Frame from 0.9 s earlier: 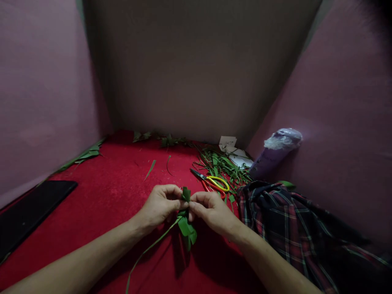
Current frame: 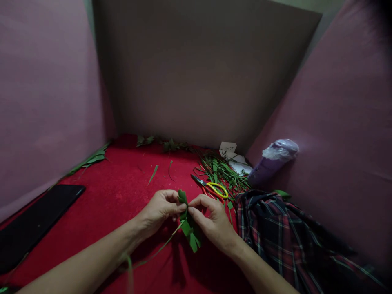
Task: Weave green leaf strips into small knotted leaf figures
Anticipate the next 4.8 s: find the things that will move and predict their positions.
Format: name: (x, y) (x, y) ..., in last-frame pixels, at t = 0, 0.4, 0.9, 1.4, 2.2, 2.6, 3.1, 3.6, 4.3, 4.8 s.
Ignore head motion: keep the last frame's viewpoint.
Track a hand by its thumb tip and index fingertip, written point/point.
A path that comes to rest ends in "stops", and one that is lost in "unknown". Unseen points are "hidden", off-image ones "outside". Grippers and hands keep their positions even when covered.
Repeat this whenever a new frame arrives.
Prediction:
left hand: (188, 207)/(183, 206) (191, 207)/(182, 206) (193, 212)/(189, 203) (192, 205)/(193, 208) (187, 198)/(184, 204) (188, 200)/(184, 206) (190, 202)/(186, 207) (193, 204)/(188, 208) (191, 207)/(189, 212) (190, 203)/(186, 207)
right hand: (191, 208)/(188, 213) (192, 211)/(186, 212) (192, 204)/(195, 210) (193, 203)/(195, 210) (196, 208)/(188, 199) (193, 206)/(191, 212) (192, 206)/(191, 214) (194, 205)/(194, 208) (195, 204)/(194, 209) (197, 198)/(192, 204)

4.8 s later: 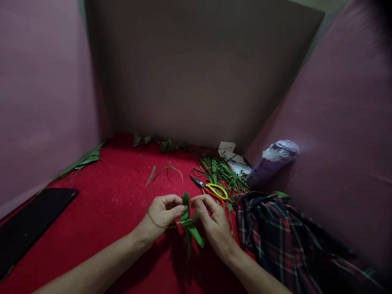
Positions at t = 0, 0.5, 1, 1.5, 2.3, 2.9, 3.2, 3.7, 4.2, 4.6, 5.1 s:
right hand: (198, 202)/(192, 208) (191, 210)/(191, 216) (193, 210)/(194, 217) (191, 208)/(191, 213) (191, 205)/(193, 212) (193, 201)/(192, 210) (190, 207)/(191, 214) (190, 206)/(192, 212) (192, 201)/(194, 208) (191, 202)/(196, 209) (193, 199)/(194, 207)

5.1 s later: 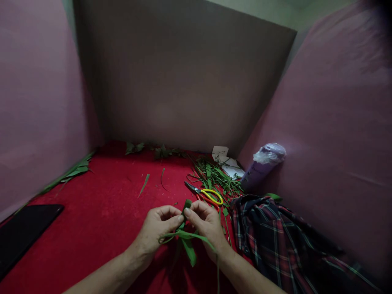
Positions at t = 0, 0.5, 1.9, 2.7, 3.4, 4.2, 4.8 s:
woven green leaf figure: (184, 229) (174, 217) (173, 212) (174, 216) (176, 221) stops
left hand: (187, 217)/(182, 222) (174, 207)/(174, 210) (174, 202)/(172, 203) (175, 206)/(174, 207) (180, 209)/(179, 212) stops
right hand: (187, 208)/(189, 217) (194, 174)/(195, 170) (208, 203)/(204, 203) (192, 207)/(196, 208) (187, 208)/(190, 210) (186, 217)/(188, 221) (189, 218)/(188, 222)

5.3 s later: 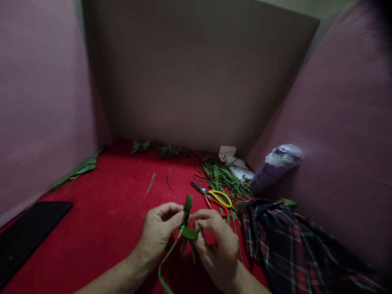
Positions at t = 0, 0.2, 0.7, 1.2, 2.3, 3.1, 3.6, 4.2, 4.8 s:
woven green leaf figure: (186, 226) (186, 226) (188, 224) (187, 223) (184, 224) (184, 222) (187, 220) (190, 221) (192, 220)
right hand: (198, 229)/(196, 230) (197, 231)/(193, 231) (196, 232)/(191, 234) (198, 228)/(193, 232) (197, 218)/(195, 229) (197, 219)/(195, 230) (195, 208)/(195, 219) (200, 215)/(201, 227) (197, 216)/(195, 230)

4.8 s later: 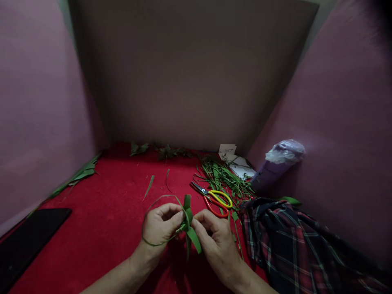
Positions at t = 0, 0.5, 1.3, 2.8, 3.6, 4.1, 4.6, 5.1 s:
woven green leaf figure: (188, 224) (188, 225) (185, 224) (187, 233) stops
left hand: (189, 212)/(185, 214) (191, 215)/(187, 216) (186, 213)/(185, 219) (185, 220)/(189, 222) (185, 221)/(189, 223) (184, 221)/(188, 219) (184, 222)/(188, 221) (184, 225)/(189, 223)
right hand: (193, 220)/(192, 234) (193, 224)/(193, 238) (192, 227)/(189, 234) (192, 218)/(198, 229) (192, 223)/(195, 235) (192, 224)/(193, 236) (193, 227)/(191, 237) (192, 229)/(191, 238)

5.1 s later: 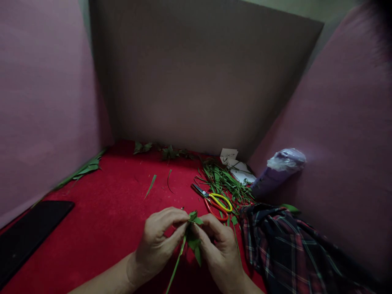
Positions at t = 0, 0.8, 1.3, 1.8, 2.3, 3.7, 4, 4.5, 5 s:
left hand: (187, 224)/(192, 223) (189, 220)/(191, 221) (194, 222)/(190, 223) (192, 224)/(190, 222) (191, 230)/(192, 220) stops
right hand: (194, 228)/(193, 237) (201, 225)/(199, 239) (203, 222)/(199, 227) (200, 224)/(202, 238) (202, 224)/(202, 237) (201, 225)/(202, 238) (200, 224)/(207, 241) (200, 224)/(207, 241) (198, 224)/(202, 240)

